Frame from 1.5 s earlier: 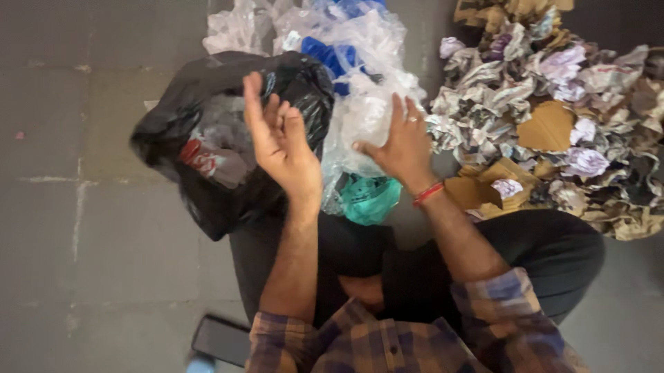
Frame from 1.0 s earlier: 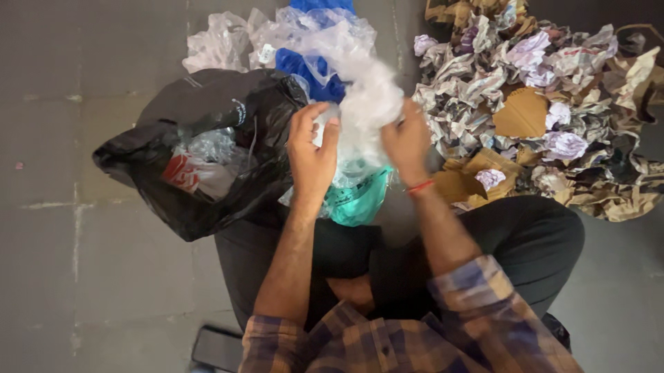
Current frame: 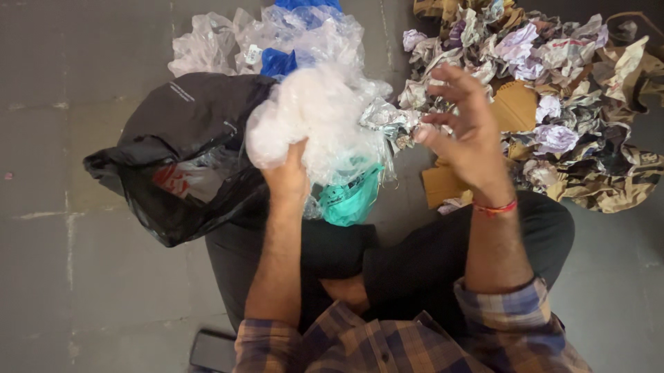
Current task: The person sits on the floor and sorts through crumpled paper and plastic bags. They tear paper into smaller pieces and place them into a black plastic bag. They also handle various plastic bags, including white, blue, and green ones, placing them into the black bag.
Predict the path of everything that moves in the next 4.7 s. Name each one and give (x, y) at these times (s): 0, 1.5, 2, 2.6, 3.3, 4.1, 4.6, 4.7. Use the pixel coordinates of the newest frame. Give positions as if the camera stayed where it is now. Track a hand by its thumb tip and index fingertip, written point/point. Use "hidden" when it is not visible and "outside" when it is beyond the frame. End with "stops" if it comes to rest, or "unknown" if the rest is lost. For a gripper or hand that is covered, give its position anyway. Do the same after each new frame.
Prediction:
black plastic garbage bag: (185, 153) (185, 153) (185, 153) (165, 147) (170, 163) (189, 171) stops
large white plastic bag: (309, 119) (344, 140) (388, 138) (251, 159) hidden hidden hidden hidden
crumpled silvery printed wrapper: (388, 118) (388, 118) (388, 118) (388, 118) (388, 118) (400, 91) (372, 147) (365, 155)
left hand: (309, 141)/(281, 117) (350, 159)/(333, 116) (315, 128)/(298, 111) (167, 147)/(148, 118) (174, 140)/(131, 117) (323, 127)/(300, 98) (361, 145)/(360, 129) (356, 148)/(360, 137)
right hand: (410, 139)/(434, 68) (340, 209)/(342, 128) (369, 160)/(383, 134) (250, 147)/(254, 134) (253, 173)/(246, 163) (398, 111)/(399, 102) (385, 141)/(387, 106) (384, 145)/(374, 123)

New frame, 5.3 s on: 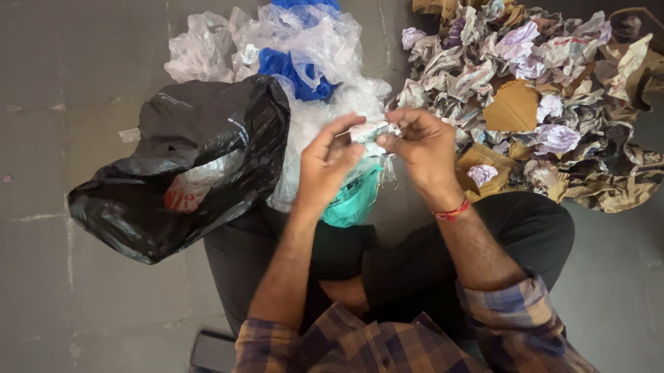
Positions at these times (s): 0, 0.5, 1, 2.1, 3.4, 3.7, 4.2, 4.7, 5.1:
black plastic garbage bag: (185, 169) (185, 169) (185, 169) (179, 150) (185, 166) (185, 166) (185, 166) (185, 166) (159, 162)
crumpled silvery printed wrapper: (371, 136) (345, 132) (381, 142) hidden hidden hidden hidden hidden hidden
small white plastic bag: (360, 98) (360, 98) (360, 98) (360, 98) (349, 132) (374, 137) (371, 131) (307, 122) (220, 146)
left hand: (357, 148)/(354, 118) (340, 136)/(337, 133) (347, 160)/(331, 129) (182, 163)/(147, 118) (335, 140)/(329, 117) (352, 157)/(366, 137) (357, 144)/(354, 121) (221, 130)/(203, 125) (148, 137)/(123, 103)
right hand: (379, 138)/(384, 118) (408, 117)/(410, 97) (384, 145)/(381, 132) (202, 182)/(193, 164) (391, 135)/(391, 100) (368, 161)/(381, 103) (373, 151)/(380, 99) (318, 127)/(300, 113) (220, 151)/(203, 140)

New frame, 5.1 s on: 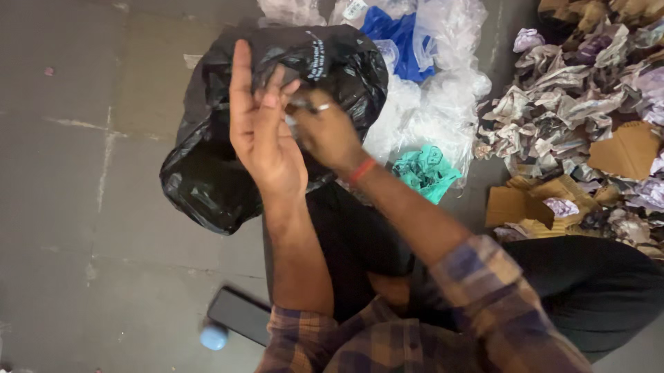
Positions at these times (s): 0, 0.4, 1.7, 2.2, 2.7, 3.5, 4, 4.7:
black plastic garbage bag: (265, 122) (267, 122) (276, 128) (276, 128) (276, 128) (276, 128) (258, 125) (287, 120)
green plastic bag: (425, 173) (425, 173) (462, 135) (408, 114) (493, 113) (447, 122) (294, 112) hidden
left hand: (268, 95)/(248, 54) (280, 103)/(250, 63) (436, 137)/(439, 103) (399, 122)/(392, 101) (443, 140)/(427, 98) (433, 134)/(427, 102) (303, 97)/(250, 54) (334, 119)/(279, 66)
right hand: (301, 123)/(288, 108) (274, 141)/(269, 108) (476, 132)/(475, 107) (479, 142)/(489, 104) (502, 132)/(508, 118) (434, 140)/(444, 119) (296, 138)/(282, 115) (300, 168)/(292, 152)

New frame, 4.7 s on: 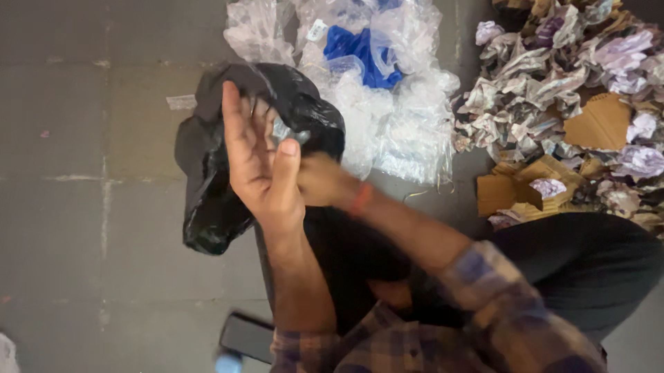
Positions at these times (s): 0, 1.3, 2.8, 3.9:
black plastic garbage bag: (251, 145) (237, 144) stops
translucent white plastic pouch: (413, 140) (422, 137) (454, 136) (430, 158)
left hand: (290, 140)/(232, 96) (390, 129)/(387, 119) (411, 146)/(410, 128) (407, 147)/(396, 113)
right hand: (280, 186)/(270, 172) (485, 154)/(511, 115) (457, 140)/(470, 122) (444, 158)/(437, 143)

